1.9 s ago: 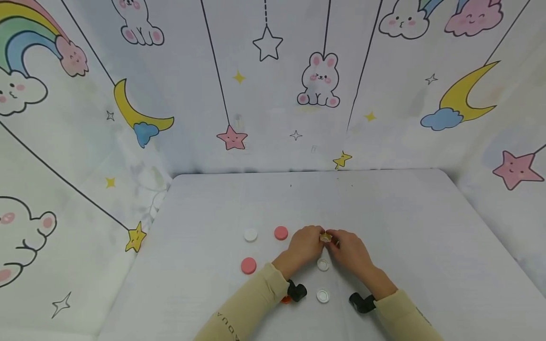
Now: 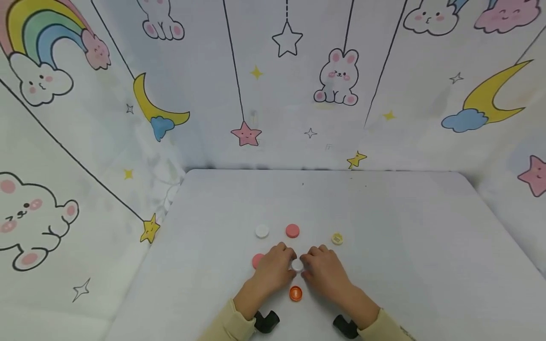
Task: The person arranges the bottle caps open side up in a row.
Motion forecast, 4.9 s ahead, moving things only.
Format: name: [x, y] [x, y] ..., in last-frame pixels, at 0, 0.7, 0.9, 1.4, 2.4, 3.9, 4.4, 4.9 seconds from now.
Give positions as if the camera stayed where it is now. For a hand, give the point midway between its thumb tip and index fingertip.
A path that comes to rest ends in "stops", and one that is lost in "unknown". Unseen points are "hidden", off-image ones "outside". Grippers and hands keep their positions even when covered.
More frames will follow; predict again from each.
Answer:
left hand: [296, 267] [297, 264] [296, 263] [298, 259] [299, 260] [298, 265] [298, 265] [285, 260]
right hand: [305, 269] [303, 265] [303, 264] [302, 261] [303, 262] [302, 265] [302, 265] [292, 264]

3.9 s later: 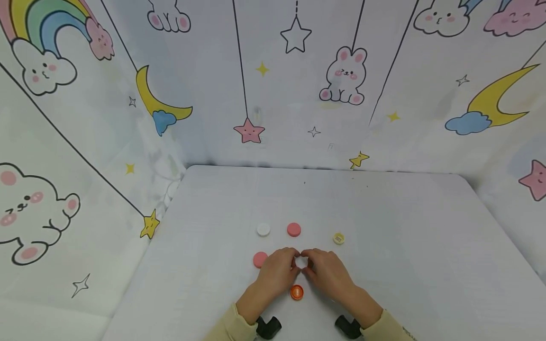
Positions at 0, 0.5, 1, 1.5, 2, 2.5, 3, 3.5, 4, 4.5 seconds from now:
pink bottle cap: [259, 260] [259, 260] [259, 260] [259, 260] [259, 260] [259, 258] [262, 257] [263, 252] stops
left hand: [301, 264] [300, 264] [287, 259] [271, 257] [261, 259] [260, 259] [263, 259] [264, 252] [262, 244] [263, 251]
right hand: [304, 264] [304, 264] [295, 262] [278, 264] [272, 261] [269, 262] [268, 258] [269, 253] stops

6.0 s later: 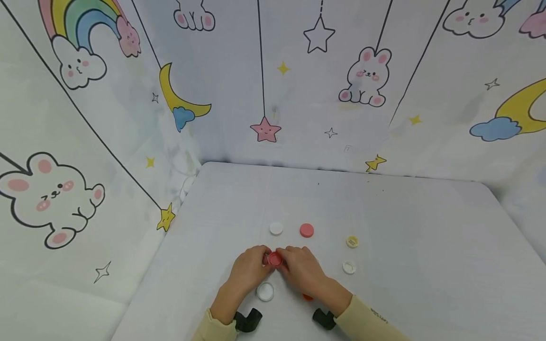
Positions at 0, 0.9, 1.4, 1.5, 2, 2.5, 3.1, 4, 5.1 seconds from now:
left hand: [273, 262] [272, 237] [273, 233] [274, 233] [275, 231] [275, 230] [277, 226] [278, 224] [278, 231]
right hand: [278, 261] [292, 240] [287, 231] [286, 231] [283, 230] [283, 229] [283, 227] [284, 223] [282, 230]

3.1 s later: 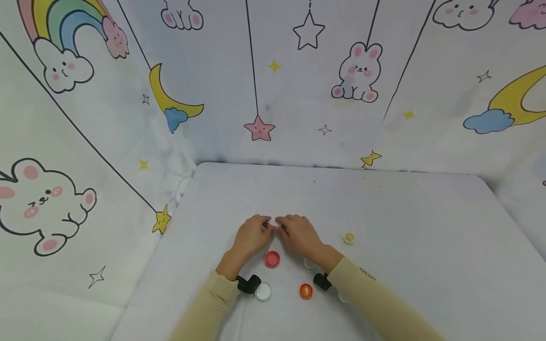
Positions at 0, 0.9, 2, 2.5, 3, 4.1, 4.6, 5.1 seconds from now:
left hand: [273, 225] [274, 222] [274, 230] [273, 234] [273, 235] [294, 228] [298, 232] [301, 229]
right hand: [279, 226] [280, 222] [278, 229] [279, 232] [280, 233] [298, 225] [305, 230] [307, 229]

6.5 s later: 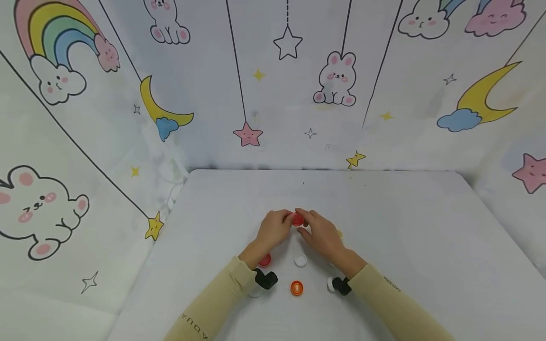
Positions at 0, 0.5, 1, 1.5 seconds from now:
pink bottle cap: [298, 220] [298, 222] [298, 228] [297, 233]
left hand: [296, 217] [296, 223] [296, 228] [295, 233]
right hand: [299, 220] [301, 223] [300, 229] [299, 235]

